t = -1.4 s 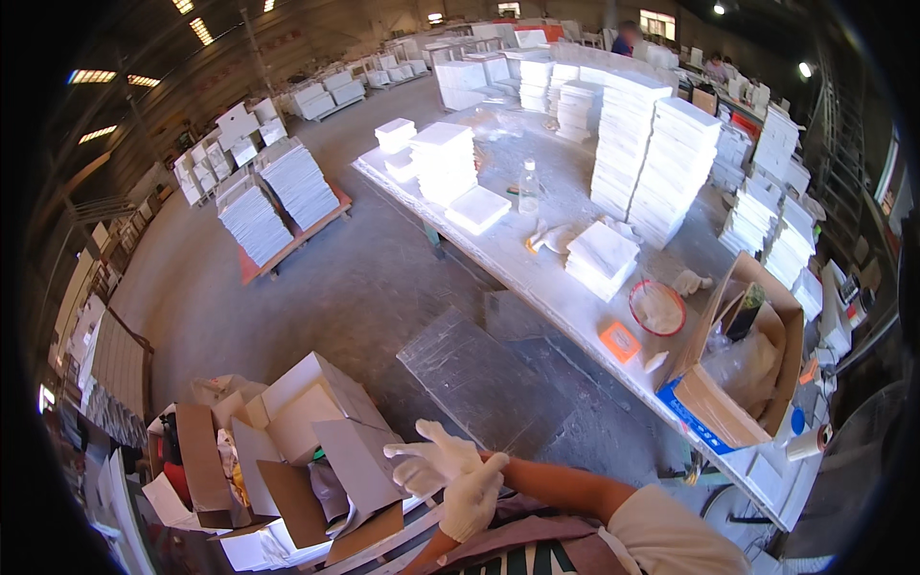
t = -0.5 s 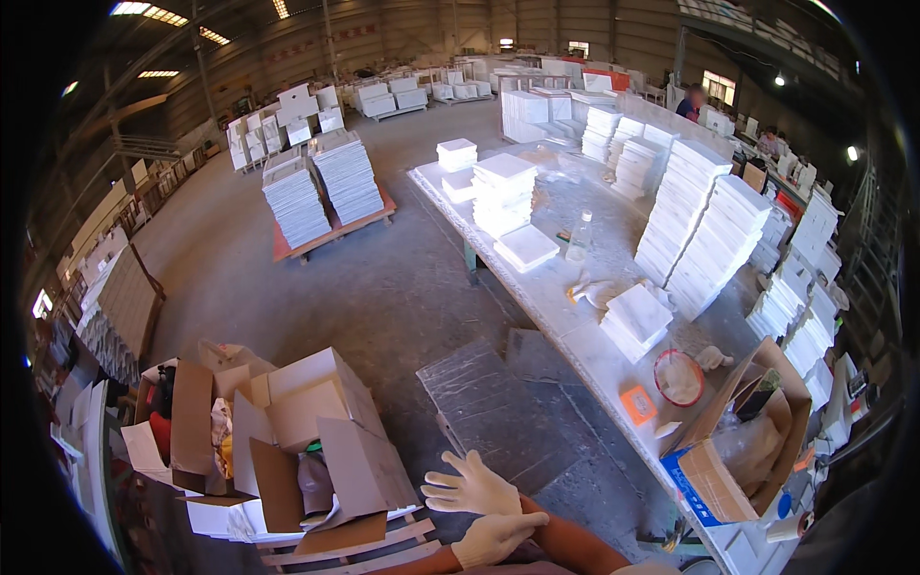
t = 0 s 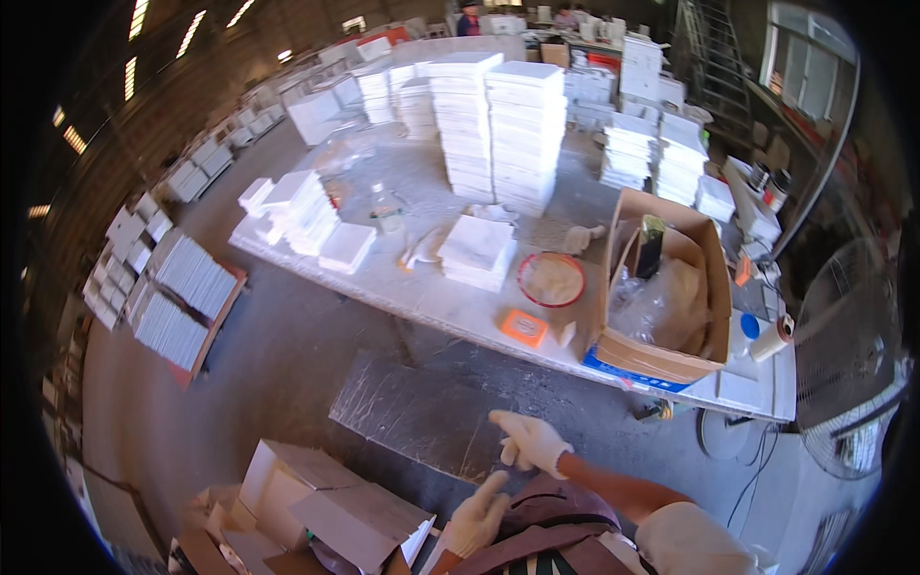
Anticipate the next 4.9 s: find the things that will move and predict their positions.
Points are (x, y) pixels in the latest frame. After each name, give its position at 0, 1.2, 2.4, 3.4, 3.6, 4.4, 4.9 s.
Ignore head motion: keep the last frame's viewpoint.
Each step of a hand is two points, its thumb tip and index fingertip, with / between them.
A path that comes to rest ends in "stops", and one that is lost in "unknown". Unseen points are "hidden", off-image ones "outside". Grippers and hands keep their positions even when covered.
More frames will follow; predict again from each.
left hand: (507, 499)/(503, 475) (544, 464)/(545, 451) (568, 446)/(561, 431) (552, 427)/(547, 417) (552, 433)/(545, 426) (549, 419)/(542, 416) (530, 382)/(527, 377)
right hand: (509, 421)/(498, 420) (666, 383)/(672, 371) (672, 364)/(673, 355) (671, 364)/(670, 352) (672, 365)/(671, 348) (675, 350)/(676, 338) (676, 349)/(681, 363)

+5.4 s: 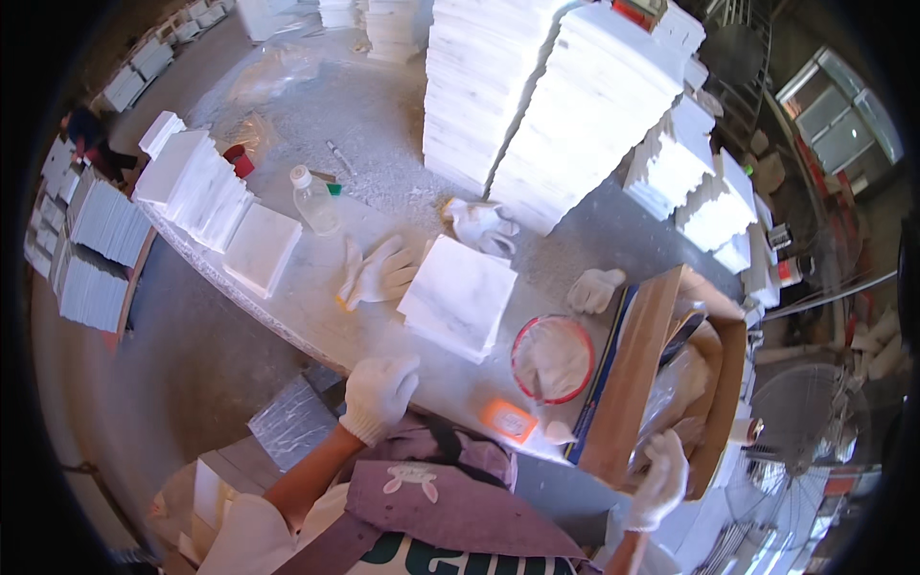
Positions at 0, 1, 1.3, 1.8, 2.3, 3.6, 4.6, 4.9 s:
white marble square tile: (460, 292) (459, 293) (457, 293) (469, 300) (475, 310) (476, 364) stops
flat metal scraper blade: (539, 390) (539, 390) (539, 390) (539, 390) (539, 390) (539, 387) (527, 379) (519, 375)
left hand: (422, 380)/(423, 363) (412, 309)/(407, 284) (422, 292)/(409, 274) (437, 299)/(433, 294) (442, 319)/(424, 306) (451, 379)/(448, 366) stops
right hand: (666, 454)/(668, 437) (463, 375)/(496, 355) (456, 372)/(475, 352) (464, 386)/(486, 366) (471, 400)/(484, 385) (543, 407)/(546, 399) (540, 409)/(541, 396) (531, 407)/(534, 393)

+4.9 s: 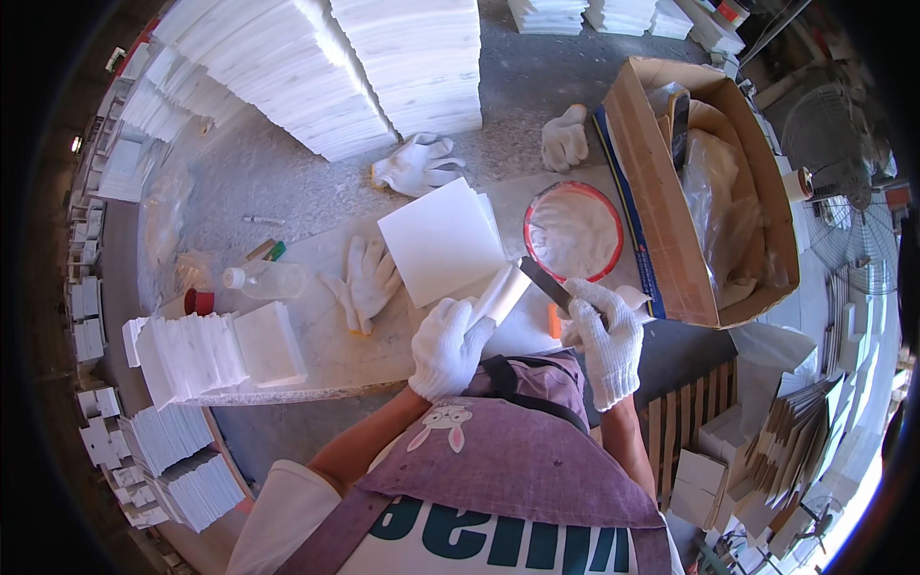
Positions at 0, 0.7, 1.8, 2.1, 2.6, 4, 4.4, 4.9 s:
flat metal scraper blade: (546, 283) (514, 270) (507, 265) (508, 264) (526, 260) (575, 263) stops
left hand: (490, 323)/(477, 312) (466, 312)/(448, 315) (466, 313)/(450, 312) (466, 313)/(450, 311) (469, 315)/(455, 315) (483, 320)/(472, 307) stops
right hand: (581, 304)/(575, 286) (550, 291)/(547, 273) (541, 290)/(541, 267) (545, 288)/(544, 268) (570, 279)/(564, 261) (585, 274)/(587, 260) (629, 330)/(647, 313) (626, 305)/(641, 296)

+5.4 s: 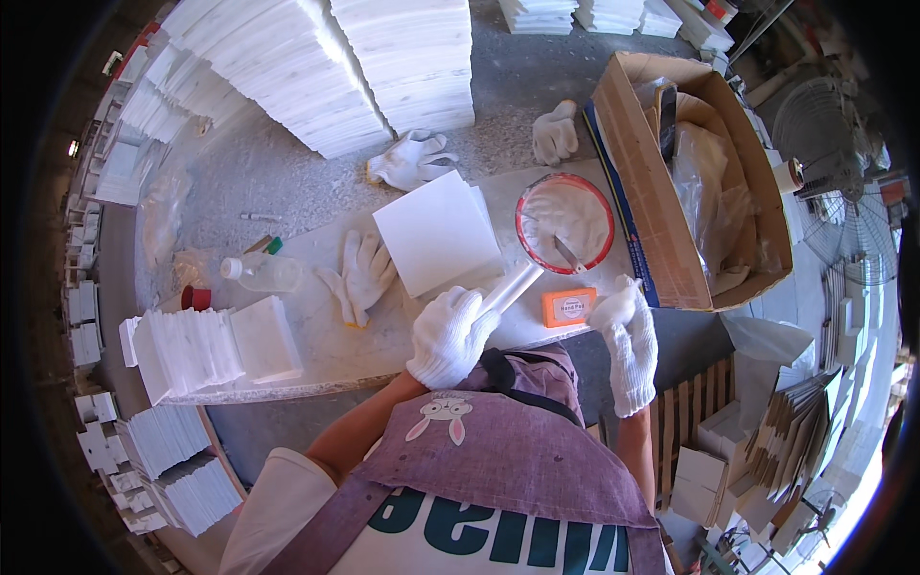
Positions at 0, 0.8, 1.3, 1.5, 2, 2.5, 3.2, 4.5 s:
white marble square tile: (506, 293) (511, 298) (513, 297) (514, 297) (516, 296) (515, 297) (517, 295) (473, 306)
small white glue bottle with nozzle: (620, 296) (550, 320) (547, 318) (548, 318) (552, 316) (548, 312) (553, 310) (626, 288)
left hand: (494, 317)/(480, 302) (502, 325)/(493, 307) (503, 325)/(494, 306) (505, 326)/(496, 306) (508, 325)/(495, 313) (508, 325)/(496, 310) (510, 325)/(498, 310) (443, 275)/(450, 260)
right hand: (609, 321)/(622, 289) (574, 344)/(576, 305) (577, 339)/(575, 300) (579, 337)/(574, 300) (582, 335)/(576, 302) (581, 328)/(573, 299) (588, 322)/(577, 295) (621, 295)/(636, 281)

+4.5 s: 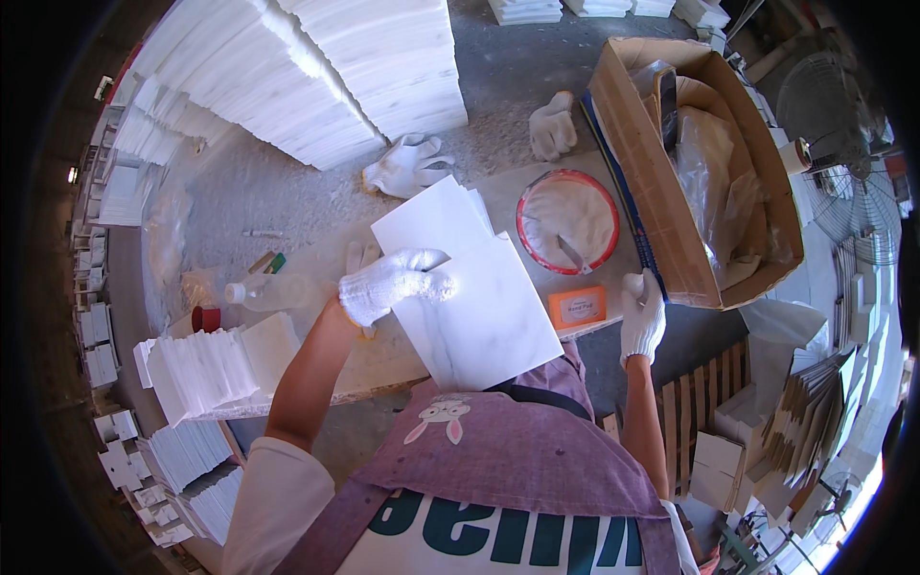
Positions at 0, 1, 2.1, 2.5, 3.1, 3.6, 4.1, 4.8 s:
white marble square tile: (477, 315) (483, 319) (494, 293) (489, 289) (485, 278) stops
flat metal scraper blade: (571, 254) (571, 254) (571, 254) (571, 254) (572, 254) (582, 244) (572, 254) (567, 233)
left hand: (444, 286)/(452, 268) (462, 294)/(464, 289) (427, 258)/(446, 250) (449, 265)/(466, 258) (448, 246)/(462, 244) stops
right hand: (630, 291)/(644, 275) (630, 304)/(641, 295) (543, 338)/(535, 336) (571, 321)/(570, 311) (579, 273)/(587, 256) (597, 264)/(602, 250) (582, 262)/(580, 254) (596, 256)/(590, 243)

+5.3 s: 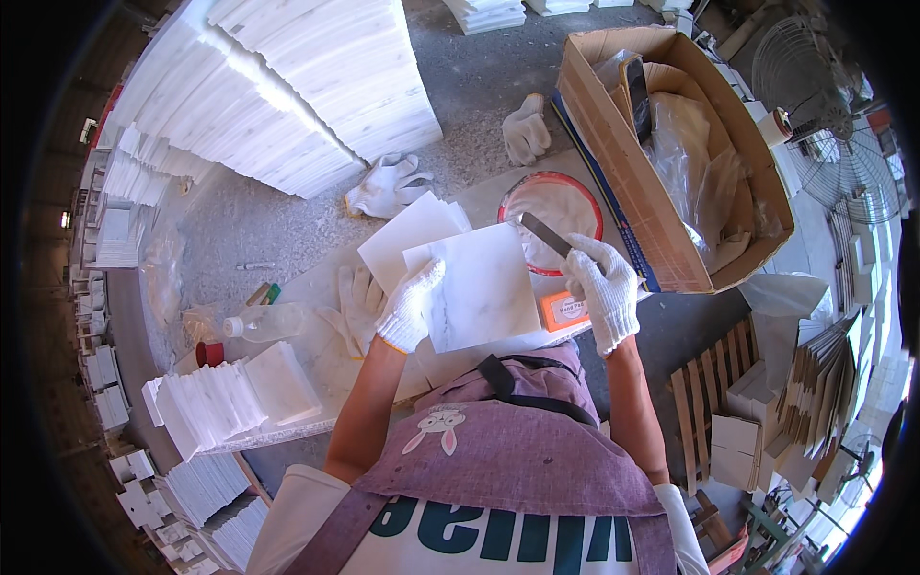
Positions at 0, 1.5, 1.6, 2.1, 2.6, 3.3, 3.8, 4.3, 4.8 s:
white marble square tile: (473, 286) (473, 288) (473, 288) (476, 288) (454, 258) (452, 250) stops
flat metal scraper blade: (548, 236) (554, 260) stops
small white glue bottle with nozzle: (627, 281) (627, 281) (625, 282) (635, 288) (563, 231) (499, 197) (494, 199) (495, 198) (505, 193)
left hand: (431, 263)/(445, 257) (431, 263)/(444, 259) (431, 263)/(445, 259) (435, 263)/(451, 258) (413, 237)/(429, 230) (414, 228)/(429, 224) stops
right hand: (578, 256)/(573, 242) (627, 309)/(648, 294) (624, 299)/(644, 287) (631, 295)/(642, 284) (587, 247)/(586, 212) (523, 205)/(517, 183) (513, 213)/(506, 184) (512, 195)/(509, 180) (535, 200)/(529, 181)

